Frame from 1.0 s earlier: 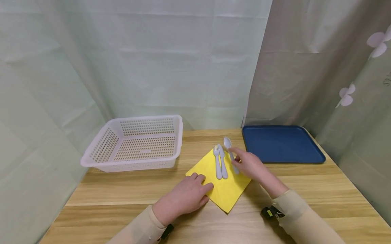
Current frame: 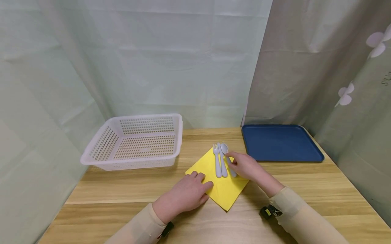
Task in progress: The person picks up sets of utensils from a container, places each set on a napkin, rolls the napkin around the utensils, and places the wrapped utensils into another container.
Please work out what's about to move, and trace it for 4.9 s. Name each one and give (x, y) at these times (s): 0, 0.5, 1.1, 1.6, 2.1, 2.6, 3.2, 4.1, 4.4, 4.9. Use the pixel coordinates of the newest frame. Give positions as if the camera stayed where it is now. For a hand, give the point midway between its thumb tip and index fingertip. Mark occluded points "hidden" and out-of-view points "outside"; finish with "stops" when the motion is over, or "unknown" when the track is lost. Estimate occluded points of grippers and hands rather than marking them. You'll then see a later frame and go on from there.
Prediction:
right hand: (221, 161) (221, 162) (221, 163) (221, 164) (220, 164) (221, 167) (221, 168) (224, 175) (225, 177) (227, 181)

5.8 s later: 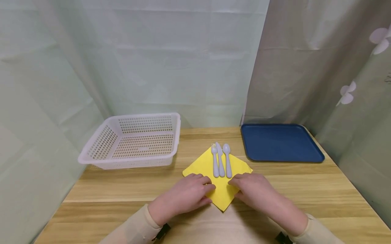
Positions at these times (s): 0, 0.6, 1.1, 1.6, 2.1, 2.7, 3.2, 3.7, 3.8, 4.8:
left hand: (204, 197) (202, 199) (202, 200) (202, 199) (202, 199) (203, 199) (203, 200) (204, 195) (204, 194) (205, 188)

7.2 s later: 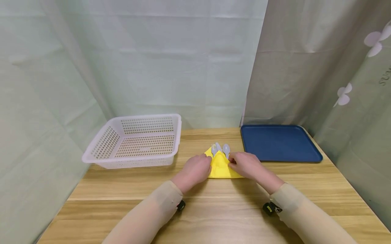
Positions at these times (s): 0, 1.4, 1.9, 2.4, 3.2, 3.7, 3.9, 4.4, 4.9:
left hand: (202, 167) (206, 167) (213, 179) (213, 183) (214, 183) (215, 182) (217, 181) stops
right hand: (224, 166) (223, 164) (224, 170) (223, 177) (229, 181) (231, 184) (231, 184) (233, 186) (237, 187)

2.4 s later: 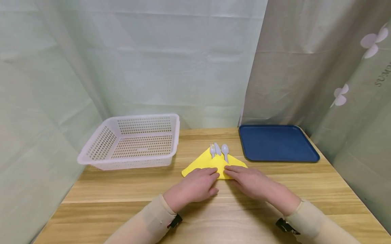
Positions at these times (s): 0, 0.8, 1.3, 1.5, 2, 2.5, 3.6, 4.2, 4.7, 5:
right hand: (222, 178) (228, 182) (230, 184) (230, 185) (232, 186) (236, 188) (228, 173) (226, 172) (233, 172) (235, 172)

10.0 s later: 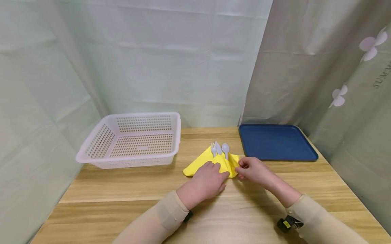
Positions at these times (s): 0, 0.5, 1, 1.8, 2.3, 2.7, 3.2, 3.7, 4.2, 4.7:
right hand: (230, 172) (226, 171) (224, 172) (222, 172) (223, 174) (222, 177) (224, 178) (222, 170) (220, 168) (220, 169)

